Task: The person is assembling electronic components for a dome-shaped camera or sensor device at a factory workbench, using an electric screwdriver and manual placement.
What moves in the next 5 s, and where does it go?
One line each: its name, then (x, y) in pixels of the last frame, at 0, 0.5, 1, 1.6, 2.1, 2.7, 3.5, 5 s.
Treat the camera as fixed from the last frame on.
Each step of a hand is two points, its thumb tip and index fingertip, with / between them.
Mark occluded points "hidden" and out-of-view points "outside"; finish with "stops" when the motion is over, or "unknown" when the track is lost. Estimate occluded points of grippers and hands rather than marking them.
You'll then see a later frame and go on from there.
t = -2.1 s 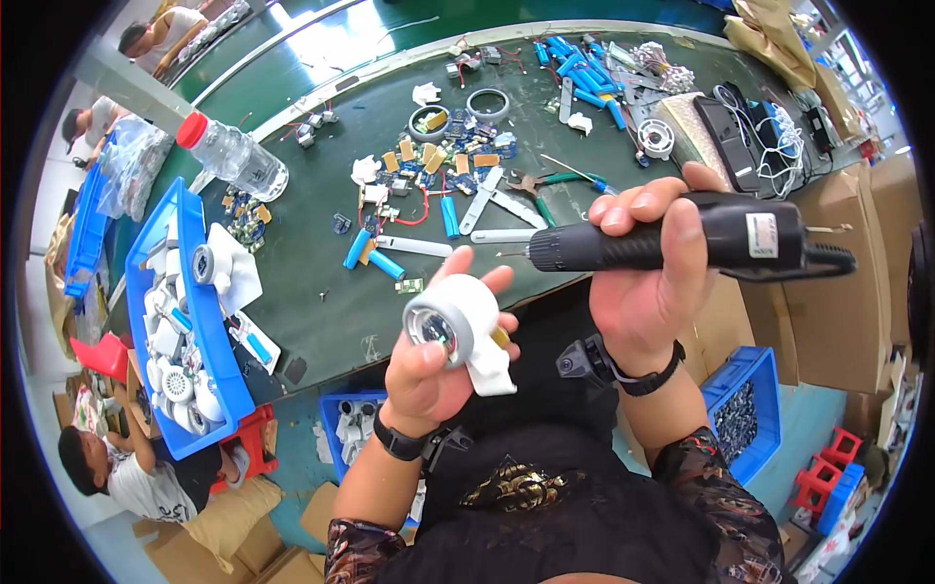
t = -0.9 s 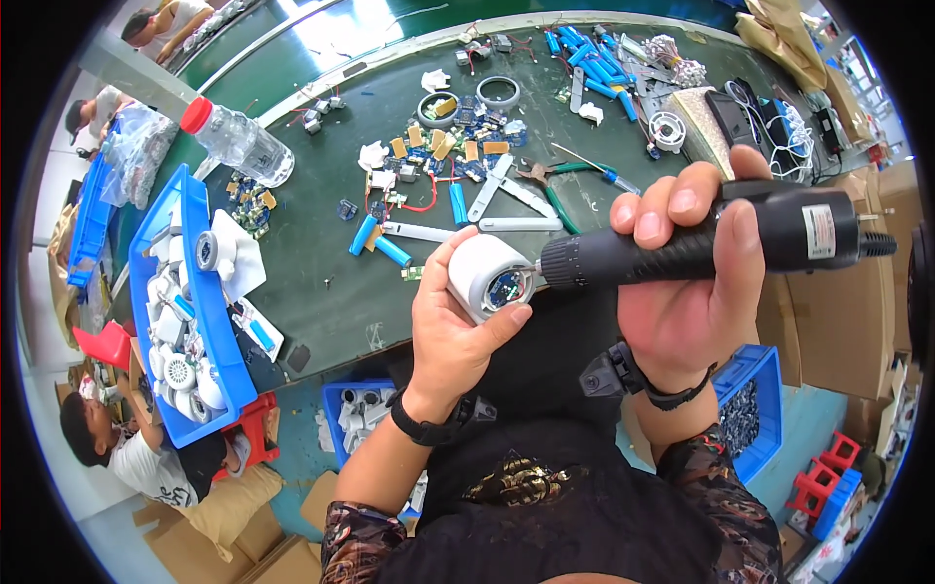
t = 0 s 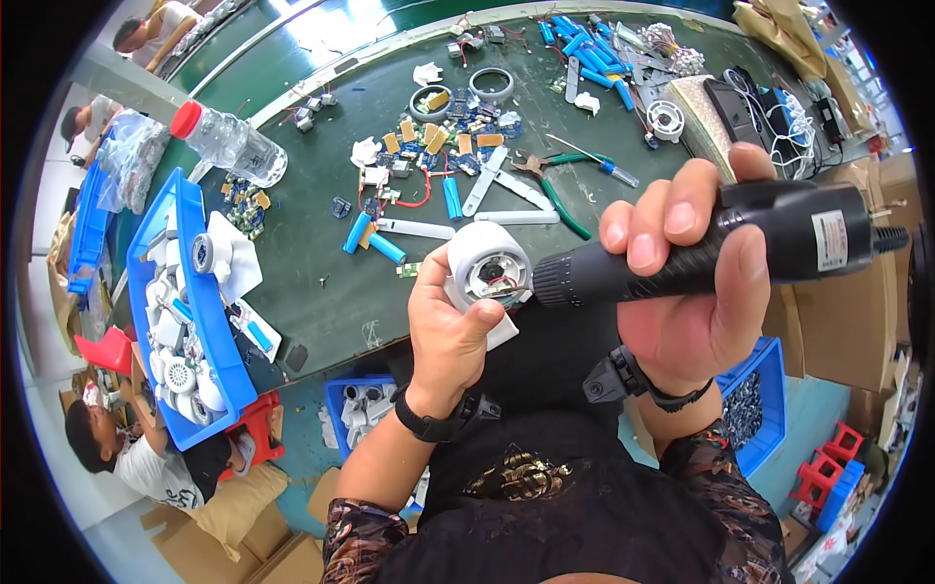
black electric screwdriver: (709, 251) (713, 263) (711, 256) (694, 263) (688, 258) (685, 289) (681, 292) (669, 298)
left hand: (500, 304)/(475, 241) (491, 296)/(472, 241) (500, 287)/(477, 241) (504, 282)/(476, 239) (502, 281)/(475, 240) (512, 270)/(473, 239) stops
right hand: (775, 244)/(740, 124) (851, 326)/(783, 127) (844, 358)/(774, 122) (801, 402)/(764, 138) (793, 383)/(752, 145) (744, 424)/(749, 189) (787, 420)/(766, 158) (708, 405)/(718, 206)

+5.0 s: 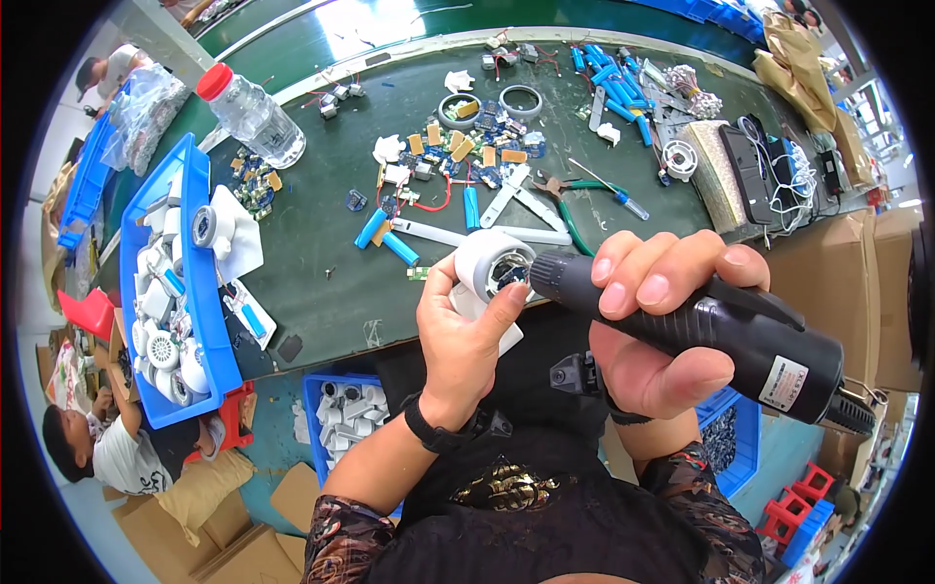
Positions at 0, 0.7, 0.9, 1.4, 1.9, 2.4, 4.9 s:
black electric screwdriver: (694, 324) (692, 327) (706, 336) (742, 333) (725, 326) (698, 324) (664, 328)
right hand: (718, 419)/(744, 251) (719, 421)/(741, 264) (742, 446)/(785, 278) (812, 415)/(833, 265) (806, 451)/(839, 236) (722, 444)/(776, 241) (706, 438)/(744, 280)

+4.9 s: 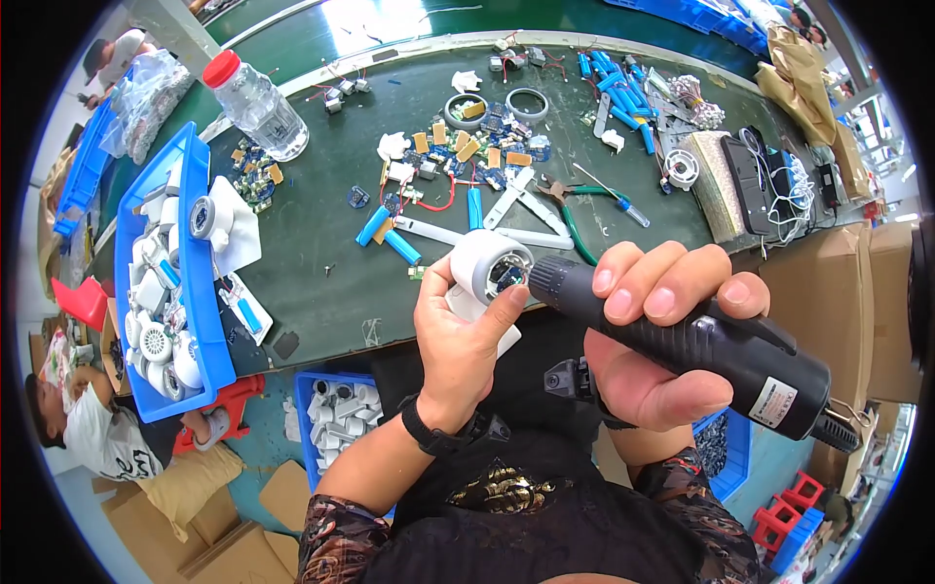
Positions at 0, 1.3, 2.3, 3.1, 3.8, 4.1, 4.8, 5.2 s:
black electric screwdriver: (687, 336) (695, 233) (680, 231) stops
white round device housing with grey ring: (491, 267) (474, 269) (483, 260) (494, 257) (494, 255) (486, 250) (475, 246) (491, 250)
white rectangular plastic cover: (504, 337) (493, 338) (507, 316) (504, 320) (454, 290) (449, 288) (474, 314) (483, 322)
left hand: (524, 290)/(483, 252) (430, 271)/(471, 244) (472, 283)/(481, 228) (483, 290)/(470, 226) (491, 294)/(456, 228) (490, 288)/(446, 222) (456, 267)/(459, 219) (489, 275)/(467, 230)
right hand: (712, 442)/(754, 291) (747, 260)/(714, 243) (634, 289)/(641, 284) (522, 283)/(517, 215) (519, 278)/(486, 218) (520, 270)/(477, 199) (514, 279)/(485, 190) (509, 270)/(500, 210)

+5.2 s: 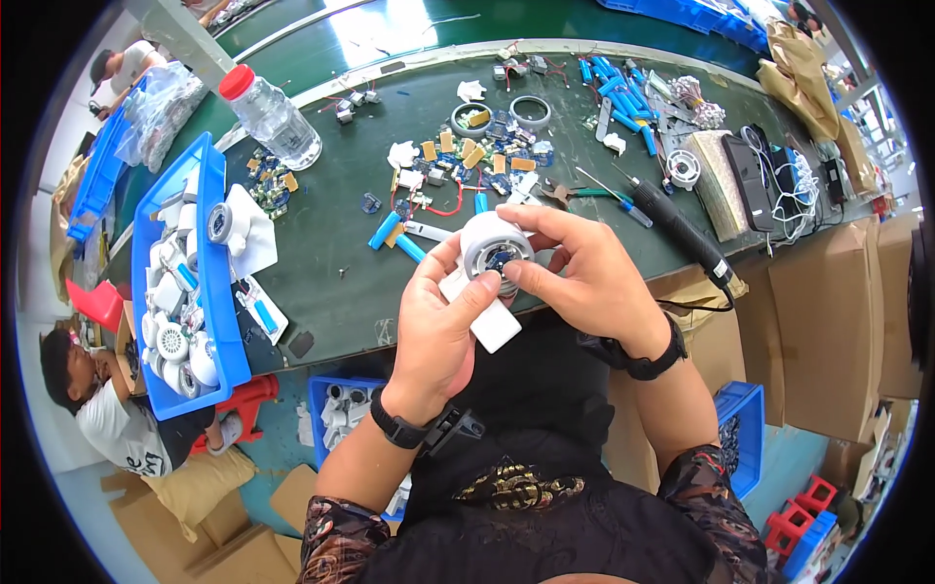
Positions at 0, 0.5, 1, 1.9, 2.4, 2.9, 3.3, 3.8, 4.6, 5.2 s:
white round device housing with grey ring: (495, 251) (497, 257) (498, 257) (502, 273) (470, 251) (508, 262) (508, 266) (505, 263) (497, 291) (535, 301)
white rectangular plastic cover: (489, 320) (490, 320) (496, 319) (499, 332) (483, 317) (506, 333) (506, 338) (506, 333) (491, 360) (467, 394)
left hand: (494, 274)/(474, 233) (490, 275)/(470, 235) (486, 289)/(463, 237) (500, 311)/(478, 243) (465, 275)/(472, 234) (501, 288)/(497, 244) (508, 303)/(491, 249) (498, 291)/(496, 245) (496, 330)/(473, 265) (430, 368)/(440, 326)
right hand: (513, 270)/(504, 213) (510, 283)/(508, 221) (509, 291)/(511, 225) (521, 314)/(516, 233) (683, 274)/(677, 281) (534, 299)/(542, 229) (523, 294)/(526, 234) (515, 288)/(521, 235) (506, 307)/(502, 253) (543, 316)/(542, 258)

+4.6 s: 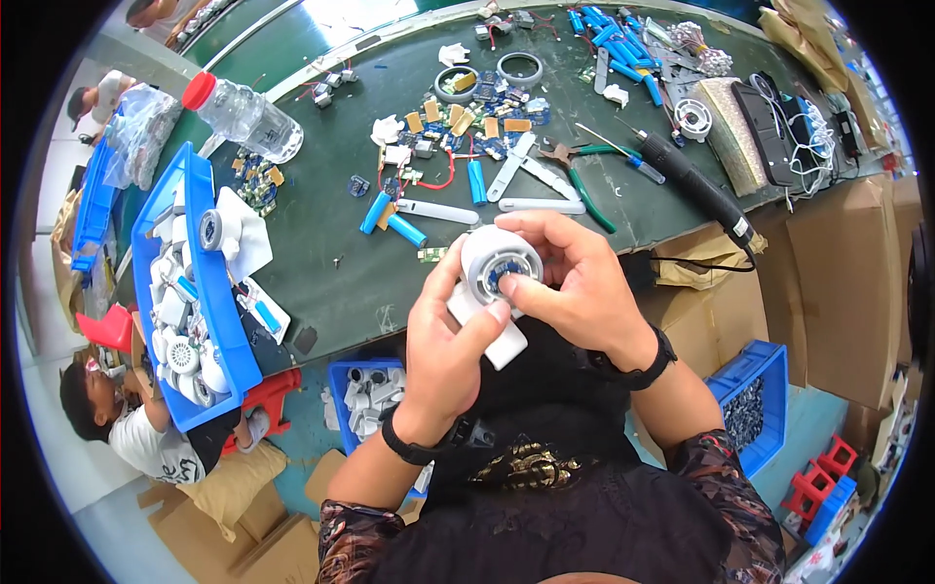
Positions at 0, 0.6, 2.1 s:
white round device housing with grey ring: (501, 266) (543, 274) (465, 302)
white rectangular plastic cover: (500, 340) (478, 377) hidden
left hand: (502, 309)/(474, 239) (437, 353)/(445, 306) (485, 333)/(460, 298)
right hand: (512, 282)/(503, 224) (552, 291)/(548, 226) (482, 322)/(483, 259)

